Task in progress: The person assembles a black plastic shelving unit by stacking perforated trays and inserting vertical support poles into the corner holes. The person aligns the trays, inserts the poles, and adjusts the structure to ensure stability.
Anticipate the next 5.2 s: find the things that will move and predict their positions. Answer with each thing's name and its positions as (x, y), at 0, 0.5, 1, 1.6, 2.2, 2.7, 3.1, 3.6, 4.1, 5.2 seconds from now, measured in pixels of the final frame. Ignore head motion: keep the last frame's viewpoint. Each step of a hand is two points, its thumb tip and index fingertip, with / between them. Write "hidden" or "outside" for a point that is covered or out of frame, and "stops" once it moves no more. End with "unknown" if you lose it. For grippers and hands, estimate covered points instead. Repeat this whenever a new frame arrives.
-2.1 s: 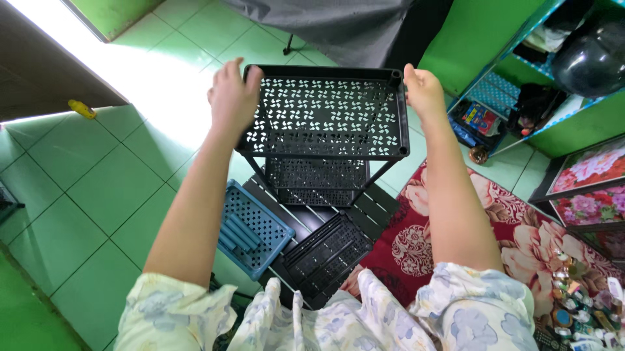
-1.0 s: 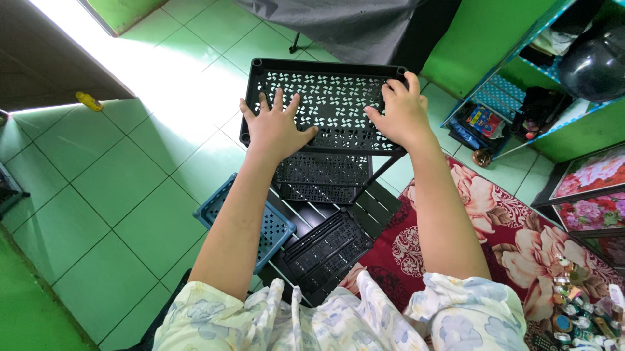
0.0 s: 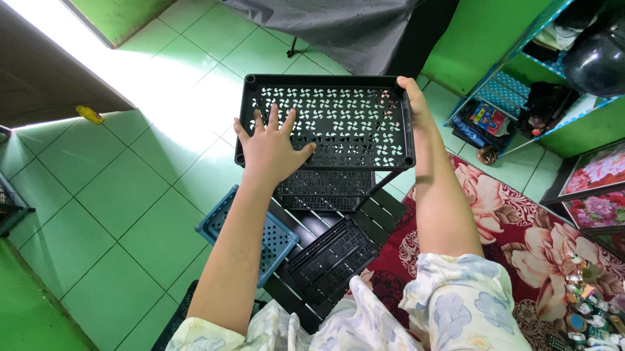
black perforated shelf tray: (325, 122) (325, 120) (324, 119) (324, 122) (338, 125) (340, 128) (342, 131) (316, 119) (313, 115) (325, 119)
left hand: (313, 148)/(291, 109) (314, 149)/(291, 110) (314, 147)/(291, 108) (301, 136)/(282, 110) (268, 102)/(273, 93) (271, 105)/(275, 94) (271, 106)/(275, 97) (242, 157)/(257, 152) (253, 166)/(259, 163) (239, 170)/(219, 153)
right hand: (400, 76)/(385, 86) (400, 71)/(408, 61) (338, 140)/(365, 115) (341, 136)/(363, 118) (253, 86)/(251, 75) (248, 84)/(251, 77) (251, 85)/(255, 80) (233, 141)/(239, 133) (219, 158)/(228, 151) (272, 165)/(276, 144)

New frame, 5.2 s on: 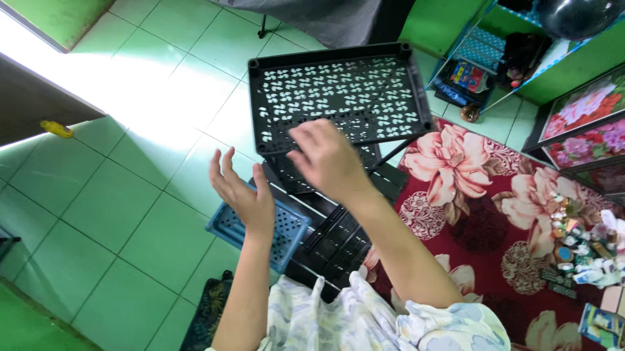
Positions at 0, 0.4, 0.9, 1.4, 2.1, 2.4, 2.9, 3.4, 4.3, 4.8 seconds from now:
black perforated shelf tray: (338, 98) (348, 99) (352, 95) (350, 93) (357, 94) (347, 98) (346, 97) (348, 100) (348, 93) (353, 104)
left hand: (257, 166)/(232, 152) (355, 121)/(330, 94) (369, 121)/(332, 97) (370, 122)/(335, 96) (369, 122)/(335, 97) (368, 125)/(335, 100) (364, 124)/(333, 99) (366, 126)/(334, 102) (361, 118)/(329, 95) (260, 150)/(253, 142)
right hand: (292, 154)/(294, 132) (446, 117)/(447, 107) (443, 114)/(427, 113) (431, 112)/(422, 133) (452, 74)/(421, 79) (412, 36)/(391, 53) (405, 37)/(389, 54) (408, 38)/(408, 33) (362, 106)/(379, 68) (438, 111)/(435, 101)

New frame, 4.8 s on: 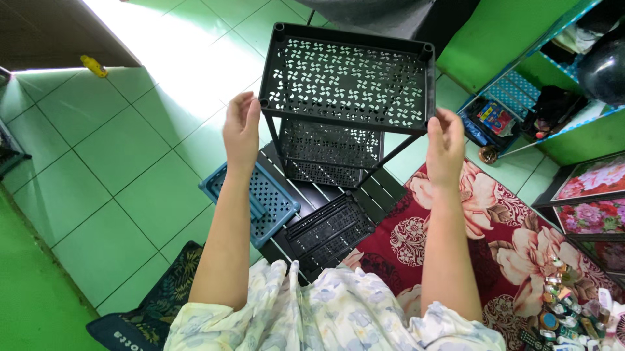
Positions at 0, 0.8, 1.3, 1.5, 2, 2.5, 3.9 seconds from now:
black perforated shelf tray: (349, 78) (350, 79) (347, 78) (347, 79) (348, 77) (366, 84) (366, 84)
left hand: (256, 103)/(252, 95) (258, 96)/(271, 110) (258, 96)/(268, 112) (257, 98)/(267, 111) (247, 100)/(256, 92) (281, 122)/(262, 92) (296, 220)/(272, 188)
right hand: (433, 119)/(435, 110) (427, 122)/(413, 140) (428, 122)/(414, 142) (428, 122)/(413, 141) (432, 127)/(419, 123) (418, 122)/(431, 110) (380, 201)/(386, 197)

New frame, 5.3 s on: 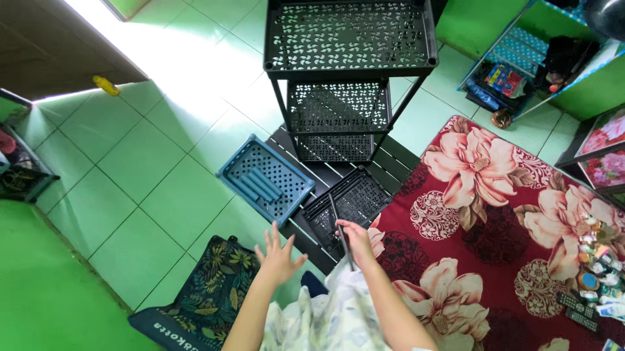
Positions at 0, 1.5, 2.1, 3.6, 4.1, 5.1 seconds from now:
black support pole: (342, 232) (311, 154) (309, 157) (326, 137) (335, 132) (474, 14)
left hand: (306, 261)/(292, 238) (323, 210)/(327, 205) (326, 215)/(327, 208) (307, 190)/(301, 176) (293, 182)/(284, 174) (391, 57)/(366, 22)
right hand: (342, 229)/(335, 220) (307, 165)/(301, 159) (302, 168)/(296, 160) (335, 137)/(330, 131) (363, 110)/(371, 106) (445, 46)/(448, 47)

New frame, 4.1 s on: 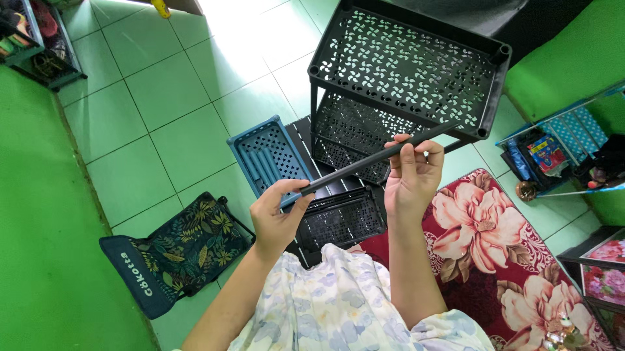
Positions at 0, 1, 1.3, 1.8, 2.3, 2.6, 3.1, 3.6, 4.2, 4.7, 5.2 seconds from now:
black perforated shelf tray: (410, 68) (418, 69) (421, 66) (419, 65) (419, 69) (421, 69) (422, 70) (424, 70) (429, 69) (427, 65) (427, 64)
black support pole: (371, 160) (568, 90) (561, 95) (555, 96) outside (620, 87) (577, 85) (576, 86) (565, 86) (579, 81) (567, 83)
left hand: (309, 194)/(303, 183) (460, 103)/(448, 55) (453, 118)/(444, 61) stops
right hand: (409, 148)/(418, 147) (521, 111)/(524, 113) (506, 115)/(510, 120) (521, 113)/(506, 120) (611, 71)/(579, 111) (571, 82)/(555, 118) (532, 87)/(521, 114) (529, 88)/(521, 115) (523, 86)/(510, 112) (523, 88)/(524, 115) (517, 86)/(504, 113)

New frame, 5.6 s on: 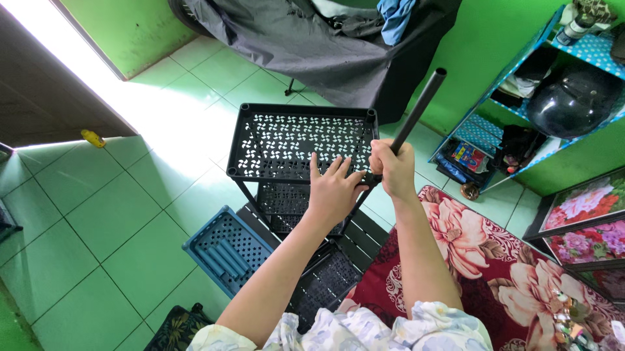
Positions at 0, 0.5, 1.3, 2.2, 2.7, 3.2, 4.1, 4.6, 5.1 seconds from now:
black perforated shelf tray: (305, 143) (304, 142) (286, 139) (279, 144) (255, 147) (253, 145) (254, 146) (256, 148) (259, 148)
black support pole: (408, 126) (408, 123) (407, 133) (413, 131) (408, 153) (406, 162) (400, 150) (402, 158) (411, 159)
left hand: (365, 186)/(362, 172) (365, 185)/(361, 171) (252, 175)/(245, 147) (243, 183)/(235, 155) (212, 192)/(221, 162) (213, 189)/(206, 173) stops
right hand: (376, 143)/(382, 163) (378, 141)/(382, 158) (373, 142)/(371, 165) (375, 142)/(376, 166) (378, 152)/(373, 170) (376, 162)/(364, 176) (367, 159)/(365, 165) (376, 157)/(364, 172) (377, 160)/(365, 178)

